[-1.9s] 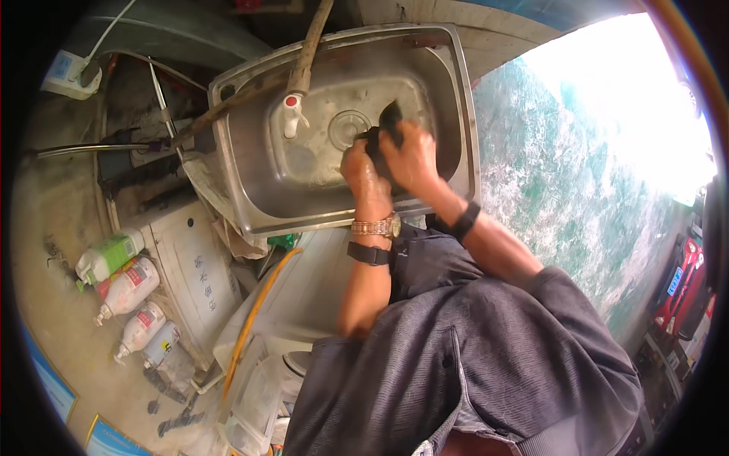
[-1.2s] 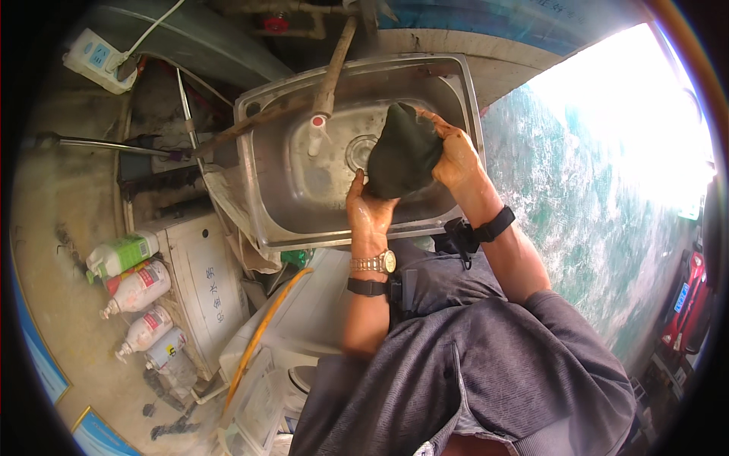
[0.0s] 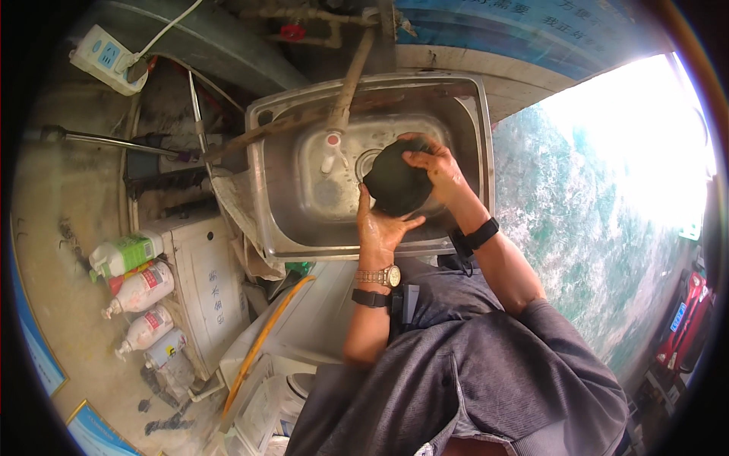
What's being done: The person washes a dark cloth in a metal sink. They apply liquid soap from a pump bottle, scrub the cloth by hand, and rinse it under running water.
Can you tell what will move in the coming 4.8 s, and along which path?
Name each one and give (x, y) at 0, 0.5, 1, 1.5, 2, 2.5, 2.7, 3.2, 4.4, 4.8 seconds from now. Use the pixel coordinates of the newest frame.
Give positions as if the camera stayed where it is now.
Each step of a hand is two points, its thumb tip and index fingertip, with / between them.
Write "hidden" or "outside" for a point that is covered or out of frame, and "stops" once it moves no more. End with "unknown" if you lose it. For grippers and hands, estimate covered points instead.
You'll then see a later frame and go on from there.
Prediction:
dark cloth: (398, 179) (392, 190) (393, 180) (386, 181) (384, 184) (388, 183) (389, 185) (391, 188) (396, 161) (388, 174)
left hand: (361, 185)/(396, 176) (379, 193)/(385, 186) (374, 180)/(378, 173) (350, 178)/(365, 167) (370, 181)/(379, 179) (351, 175)/(377, 160) (349, 175)/(370, 162) (382, 181)/(384, 180) (329, 192)/(351, 205) (342, 194)/(354, 203)
right hand: (406, 161)/(400, 151) (389, 161)/(400, 168) (407, 148)/(408, 148) (402, 185)/(399, 174) (386, 169)/(398, 174) (414, 155)/(407, 157) (414, 179)/(409, 167) (395, 166)/(401, 161) (425, 144)/(442, 134) (405, 167)/(418, 140)

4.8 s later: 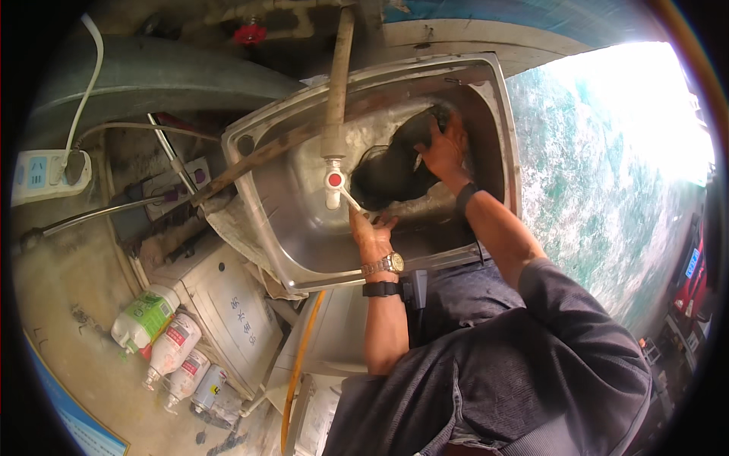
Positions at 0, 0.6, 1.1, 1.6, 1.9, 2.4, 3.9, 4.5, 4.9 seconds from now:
dark cloth: (395, 168) (389, 192) (416, 170) (390, 189) (400, 197) (408, 207) (403, 151) (412, 165) (382, 165)
left hand: (350, 200)/(364, 204) (368, 207)/(377, 189) (370, 183)/(381, 172) (359, 194)/(391, 192) (368, 199)/(389, 191) (389, 179)/(394, 173) (370, 192)/(377, 188) (393, 168)/(416, 160) (389, 190)/(394, 180)
right hand: (413, 155)/(422, 124) (371, 220)/(376, 218) (438, 139)/(455, 128) (386, 191)/(388, 168) (398, 238)/(403, 222) (428, 218)/(416, 198) (443, 149)/(441, 124) (418, 160)/(417, 142) (381, 179)/(394, 173)

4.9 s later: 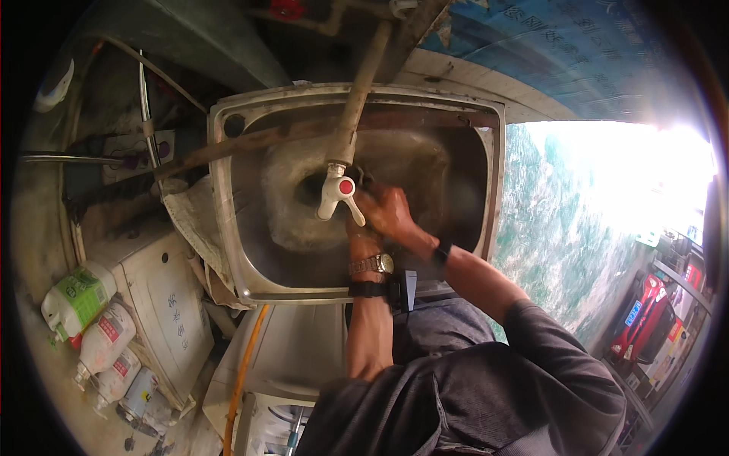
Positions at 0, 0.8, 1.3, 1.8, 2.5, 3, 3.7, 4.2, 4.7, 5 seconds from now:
dark cloth: (360, 185) (354, 192) (371, 191) (374, 187) (378, 207) (377, 181) (356, 185) (367, 209) (382, 183) (387, 188)
left hand: (361, 211)/(367, 201) (347, 209)/(358, 205) (350, 192)/(362, 195) (372, 191)/(379, 193) (360, 199)/(381, 200) (354, 205)/(356, 202) (373, 217)/(357, 200) (356, 204)/(351, 191) (343, 195)/(354, 189) (312, 204)/(330, 197)
right hand: (358, 198)/(370, 195) (352, 219)/(363, 205) (391, 189)/(393, 169) (376, 169)/(384, 178) (368, 199)/(369, 180) (379, 152)/(391, 143) (350, 190)/(362, 179) (360, 205)/(364, 186) (387, 157)/(402, 143) (337, 199)/(341, 186)

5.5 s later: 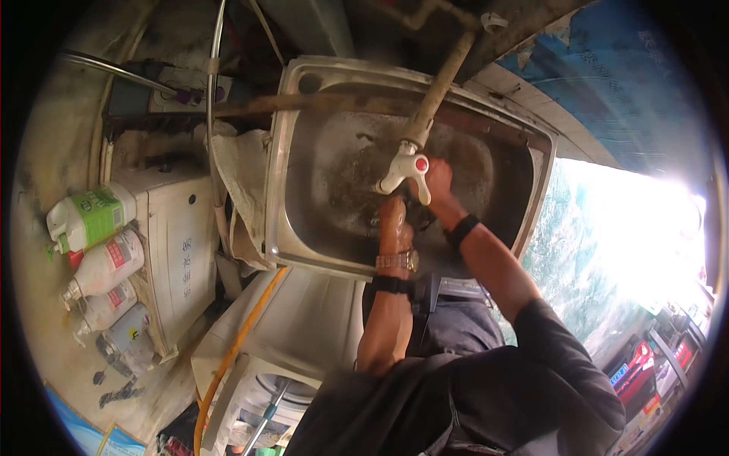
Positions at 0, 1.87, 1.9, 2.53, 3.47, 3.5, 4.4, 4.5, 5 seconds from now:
dark cloth: (415, 209) (399, 198) (398, 197) (413, 198) (412, 177) (410, 177) (414, 181) (421, 175) (393, 206)
left hand: (398, 191)/(401, 184) (371, 179)/(389, 176) (375, 179)/(391, 176) (385, 188)/(406, 185) (376, 191)/(377, 195) (380, 192)/(382, 194) (387, 183)/(393, 184) (383, 180)/(388, 182) (377, 192)/(389, 184)
right hand: (402, 170)/(411, 165) (383, 209)/(387, 203) (383, 204)/(388, 199) (403, 190)/(408, 176) (438, 157)/(456, 144) (435, 161)/(450, 149) (418, 154)/(434, 153) (439, 146)/(459, 138) (395, 217)/(389, 197)

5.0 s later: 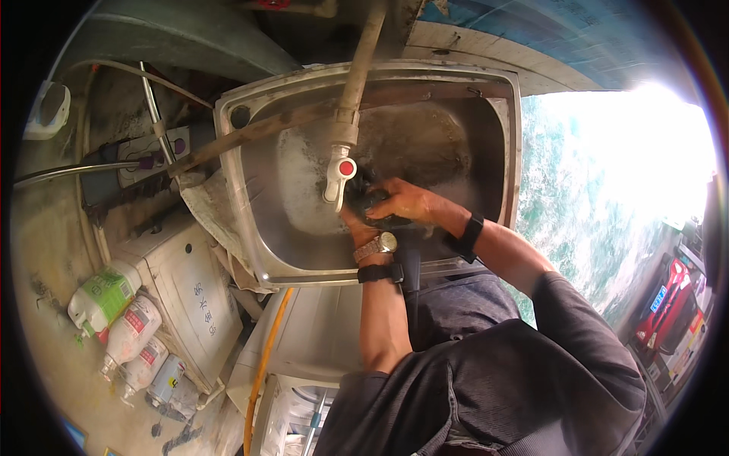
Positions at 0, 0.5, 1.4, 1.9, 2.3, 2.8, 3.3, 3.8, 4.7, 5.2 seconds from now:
dark cloth: (369, 199) (389, 165) (389, 171) (379, 189) (423, 158) (383, 191) (384, 196) (384, 186) (371, 189) (396, 163)
left hand: (349, 191)/(361, 178) (345, 176)/(356, 167) (368, 184)/(370, 179) (330, 202)/(339, 196) (339, 195)/(358, 189) (359, 188)/(367, 180) (347, 189)/(364, 174) (369, 191)/(375, 182) (354, 182)/(365, 178) (345, 185)/(350, 177)
right hand: (371, 211)/(362, 192) (406, 131)/(421, 115) (383, 138)/(401, 132) (372, 158)/(376, 139) (379, 165)/(376, 149) (363, 166)/(377, 162) (377, 194)/(378, 167) (369, 160)/(384, 153) (360, 197)/(364, 187) (416, 135)/(430, 115)

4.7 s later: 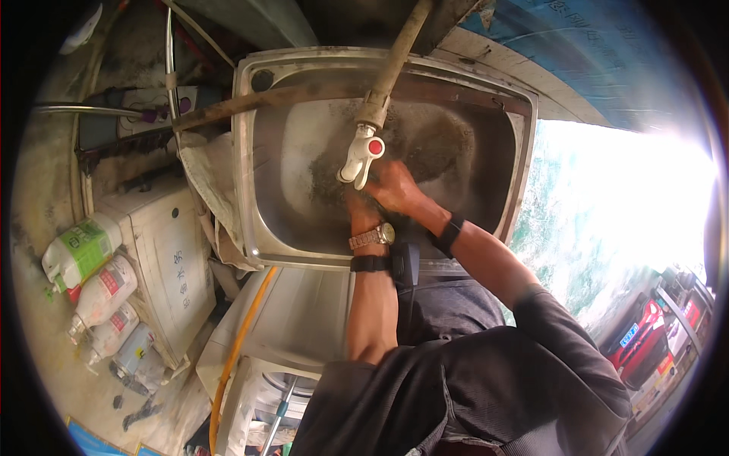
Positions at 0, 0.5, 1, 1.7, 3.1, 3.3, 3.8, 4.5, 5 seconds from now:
dark cloth: (374, 180) (403, 159) (374, 173) (392, 180) (381, 168) (399, 166) (397, 157) (387, 170) (395, 164)
left hand: (357, 171)/(369, 169) (351, 171)/(356, 165) (368, 167)/(370, 163) (347, 175)/(365, 174) (383, 166)/(386, 171) (373, 167)/(377, 168) (348, 173)/(364, 184) (371, 187)/(372, 181) (373, 167)/(380, 164)
right hand: (363, 186)/(368, 177) (426, 136)/(442, 119) (366, 180)/(370, 167) (377, 167)/(389, 133) (390, 170)/(397, 159) (403, 125)/(414, 121) (414, 141)/(425, 131) (387, 153)/(391, 136) (397, 150)/(399, 137)

